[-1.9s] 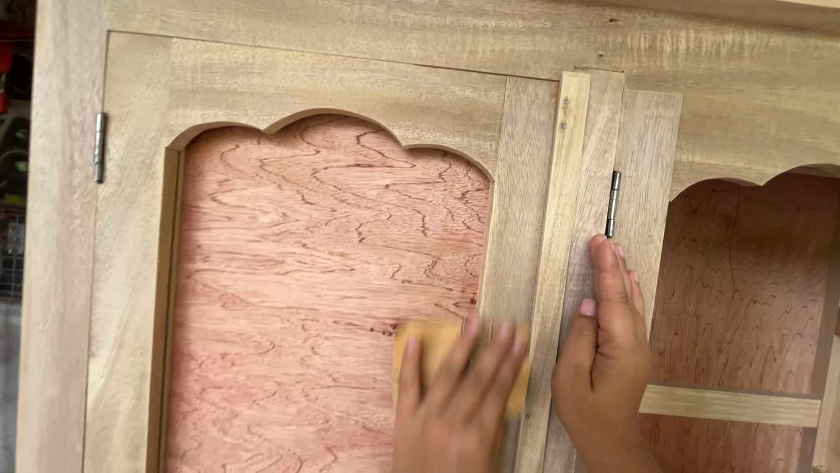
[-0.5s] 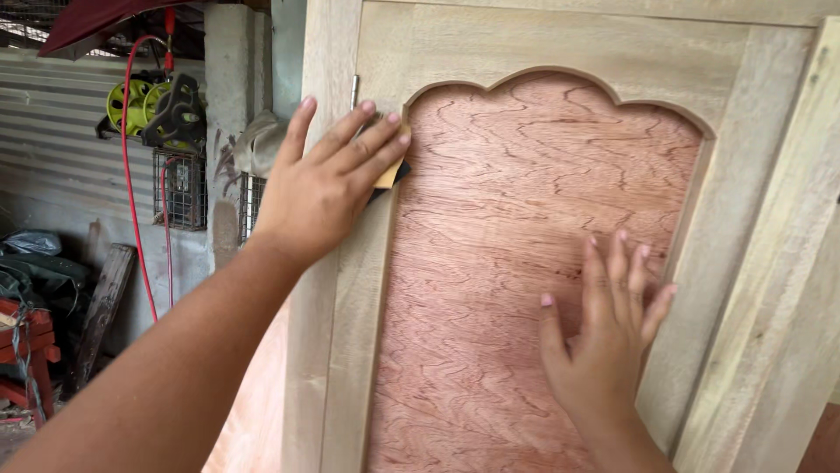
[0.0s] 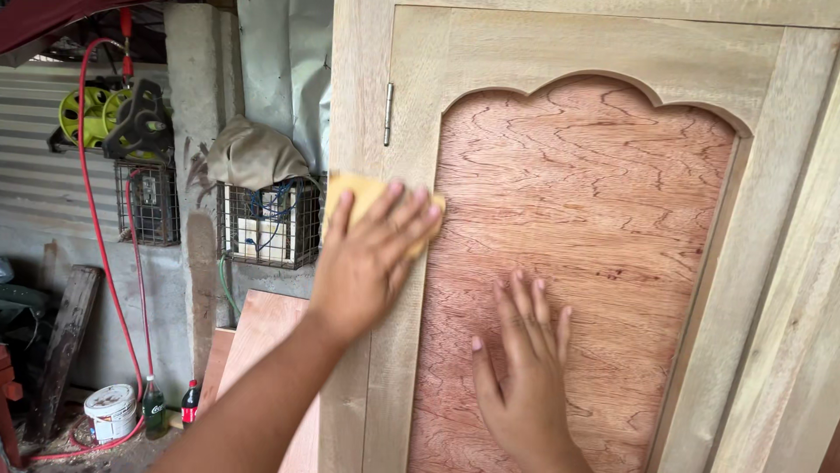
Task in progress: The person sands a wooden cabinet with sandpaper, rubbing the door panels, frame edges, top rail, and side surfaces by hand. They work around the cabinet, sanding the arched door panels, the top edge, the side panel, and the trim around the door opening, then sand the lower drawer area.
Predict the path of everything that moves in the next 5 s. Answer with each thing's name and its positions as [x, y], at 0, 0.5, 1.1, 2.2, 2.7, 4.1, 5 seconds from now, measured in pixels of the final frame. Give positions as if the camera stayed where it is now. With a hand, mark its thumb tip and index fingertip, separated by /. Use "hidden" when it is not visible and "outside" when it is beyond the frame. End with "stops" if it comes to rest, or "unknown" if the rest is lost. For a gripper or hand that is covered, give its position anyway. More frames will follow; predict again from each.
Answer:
folded yellow and black sandpaper: [378, 214] [374, 348] [365, 435] [433, 388] [474, 329] outside outside
left hand: [408, 256]/[435, 218] [394, 373]/[414, 334] [383, 460]/[393, 424] [386, 294]/[404, 255] [388, 342]/[410, 297] [397, 418]/[422, 362] [394, 421]/[419, 364]
right hand: [480, 341]/[503, 284] [439, 397]/[455, 348] [433, 453]/[457, 393] [392, 410]/[418, 370] [416, 379]/[460, 338] outside outside

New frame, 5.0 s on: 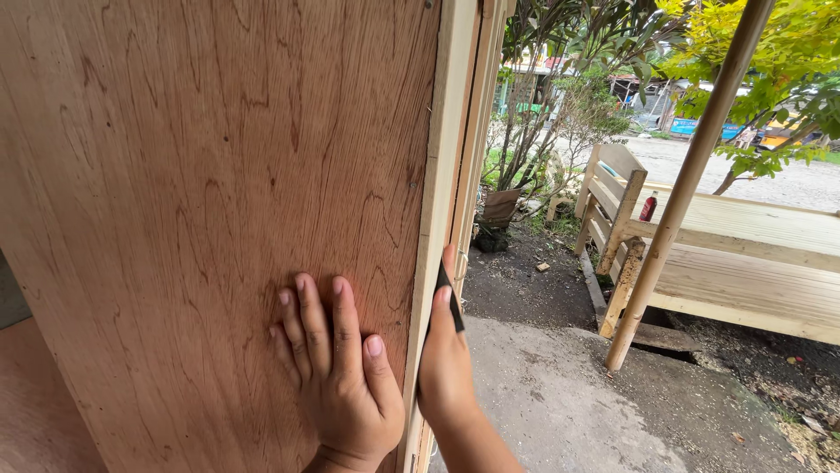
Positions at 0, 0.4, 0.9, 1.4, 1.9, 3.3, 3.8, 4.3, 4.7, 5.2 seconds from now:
folded yellow and black sandpaper: [450, 297] [439, 364] [443, 324] [437, 348] [448, 312] [434, 382] [430, 399] [435, 384] [429, 414] [425, 418]
right hand: [444, 309]/[446, 273] [436, 359]/[437, 320] [439, 335]/[440, 295] [435, 352]/[435, 309] [441, 331]/[443, 291] [432, 361]/[432, 318] [430, 372]/[428, 333] [429, 368]/[429, 331] [425, 385]/[425, 347] [422, 393]/[423, 355]

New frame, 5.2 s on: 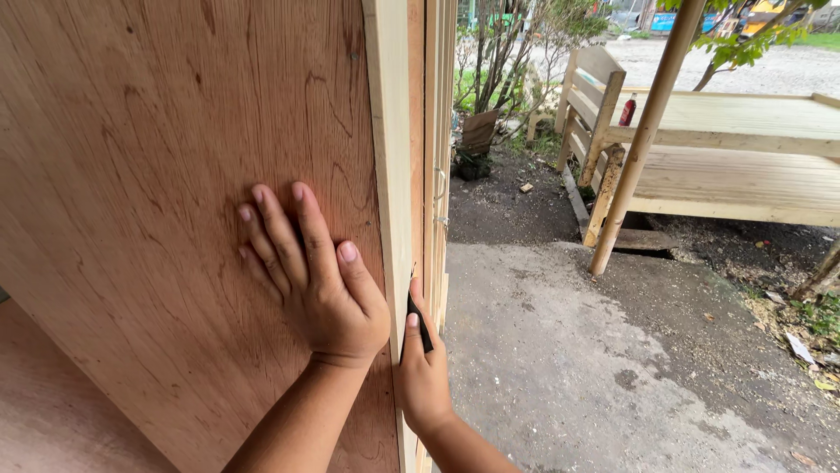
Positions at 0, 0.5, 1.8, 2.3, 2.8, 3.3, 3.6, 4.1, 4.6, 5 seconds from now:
folded yellow and black sandpaper: [419, 325] [420, 311] [346, 326] [411, 354] [407, 282] [404, 224] [397, 186] [383, 248] [391, 268] [392, 271]
left hand: [343, 244]/[296, 187] [342, 246]/[296, 190] [318, 310]/[292, 260] [424, 345]/[382, 322] [424, 278]/[422, 279] [418, 223]/[401, 217] [408, 181]/[388, 177] [394, 254]/[380, 240] [391, 260]/[378, 247] [392, 265]/[377, 252]
right hand: [412, 302]/[410, 269] [414, 281]/[410, 245] [361, 386]/[342, 352] [426, 348]/[409, 337] [443, 279]/[436, 288] [428, 209]/[421, 195] [412, 196]/[403, 161] [378, 199]/[367, 173] stops

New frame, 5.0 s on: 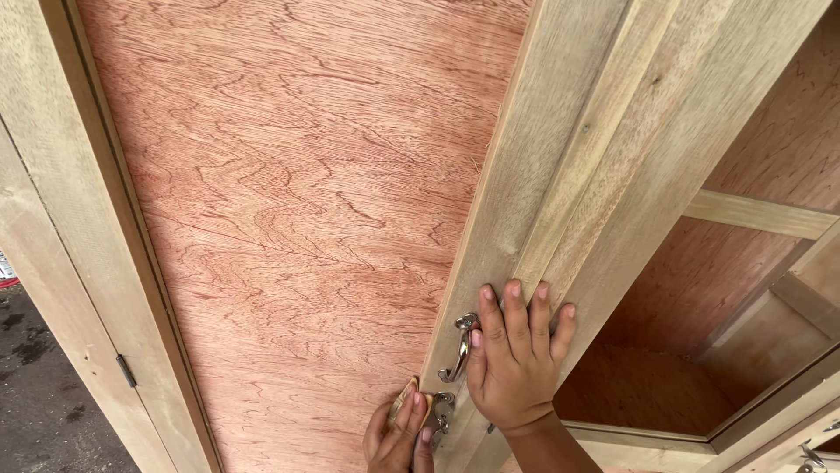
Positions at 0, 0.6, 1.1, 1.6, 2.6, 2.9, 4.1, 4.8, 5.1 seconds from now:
folded yellow and black sandpaper: [411, 406] [426, 345] [420, 371] [427, 368] [405, 333] [408, 334] [416, 329] [409, 398] [416, 372]
left hand: [431, 406]/[427, 371] [435, 393]/[432, 359] [427, 404]/[425, 371] [437, 396]/[433, 361] [420, 358]/[430, 333] [418, 362]/[426, 337] [427, 361]/[423, 333] [423, 405]/[424, 384] [428, 396]/[426, 371]
right hand: [480, 331]/[488, 288] [478, 409]/[491, 366] [470, 422]/[486, 373] [461, 424]/[485, 382] [448, 358]/[480, 325] [451, 357]/[479, 322] [459, 375]/[482, 338] [456, 389]/[474, 353] [456, 389]/[473, 352]

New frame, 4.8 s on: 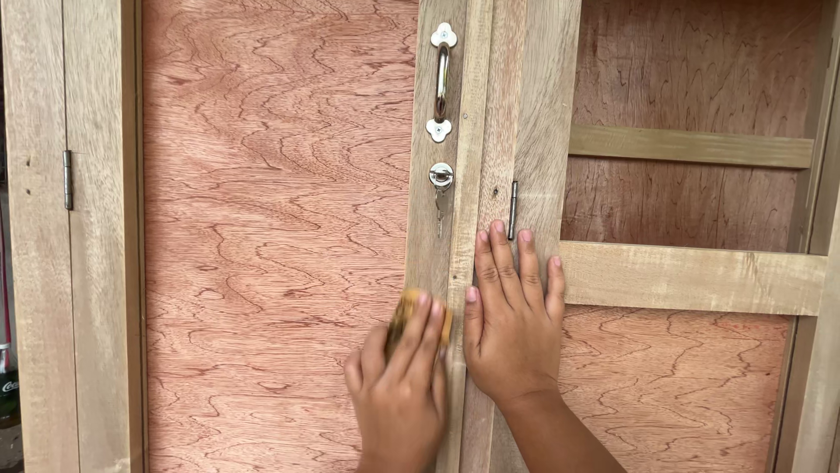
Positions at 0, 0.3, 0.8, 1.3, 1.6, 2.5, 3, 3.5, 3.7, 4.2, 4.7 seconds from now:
folded yellow and black sandpaper: [419, 326] [423, 279] [424, 301] [427, 310] [427, 290] [445, 261] [464, 246] [474, 235] [471, 283] [470, 276] [437, 455]
left hand: [439, 340]/[435, 296] [443, 316]/[434, 275] [439, 350]/[434, 307] [439, 347]/[425, 297] [434, 328]/[425, 278] [457, 314]/[452, 263] [485, 302]/[486, 248] [486, 292]/[481, 236] [487, 307]/[481, 251] [468, 300]/[478, 249] outside/[473, 446]
right hand: [474, 290]/[484, 234] [474, 290]/[484, 234] [477, 288]/[486, 232] [480, 287]/[488, 229] [482, 283]/[491, 225] [514, 309]/[515, 251] [505, 328]/[523, 255] [497, 340]/[531, 253] [496, 341]/[526, 254] [517, 323]/[518, 255] [527, 322]/[528, 252]

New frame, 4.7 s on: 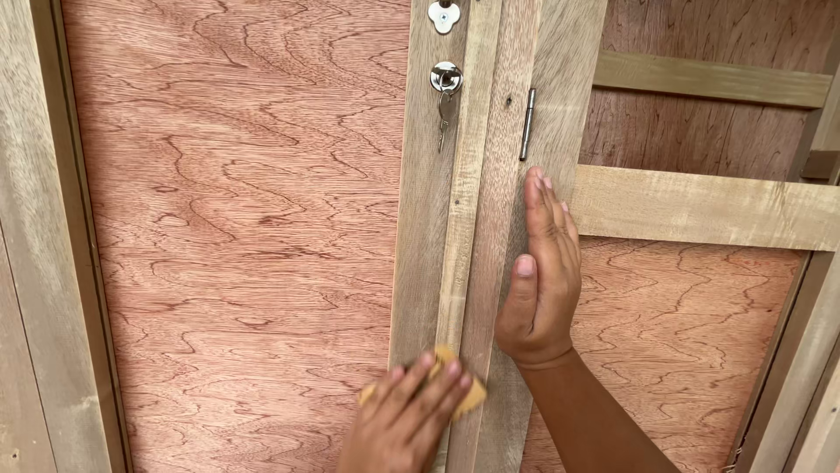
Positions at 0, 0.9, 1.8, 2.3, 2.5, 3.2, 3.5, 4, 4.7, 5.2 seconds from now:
folded yellow and black sandpaper: [427, 386] outside outside [464, 194] [453, 333] [460, 394] [527, 388] [465, 366] [459, 357] [480, 240]
left hand: [447, 416]/[463, 378] outside/[462, 457] outside [481, 249]/[498, 203] [464, 373]/[489, 325] [433, 379]/[450, 392] [453, 348]/[464, 360] [400, 331]/[396, 281] [397, 335]/[396, 285] [385, 340]/[392, 293]
right hand: [532, 252]/[535, 177] [503, 355]/[502, 291] [514, 420]/[522, 374] [511, 420]/[517, 372] [507, 416]/[514, 369] [461, 434]/[472, 394] [528, 402]/[559, 371] [421, 386]/[437, 338] [415, 366]/[436, 308] [429, 290]/[453, 227]

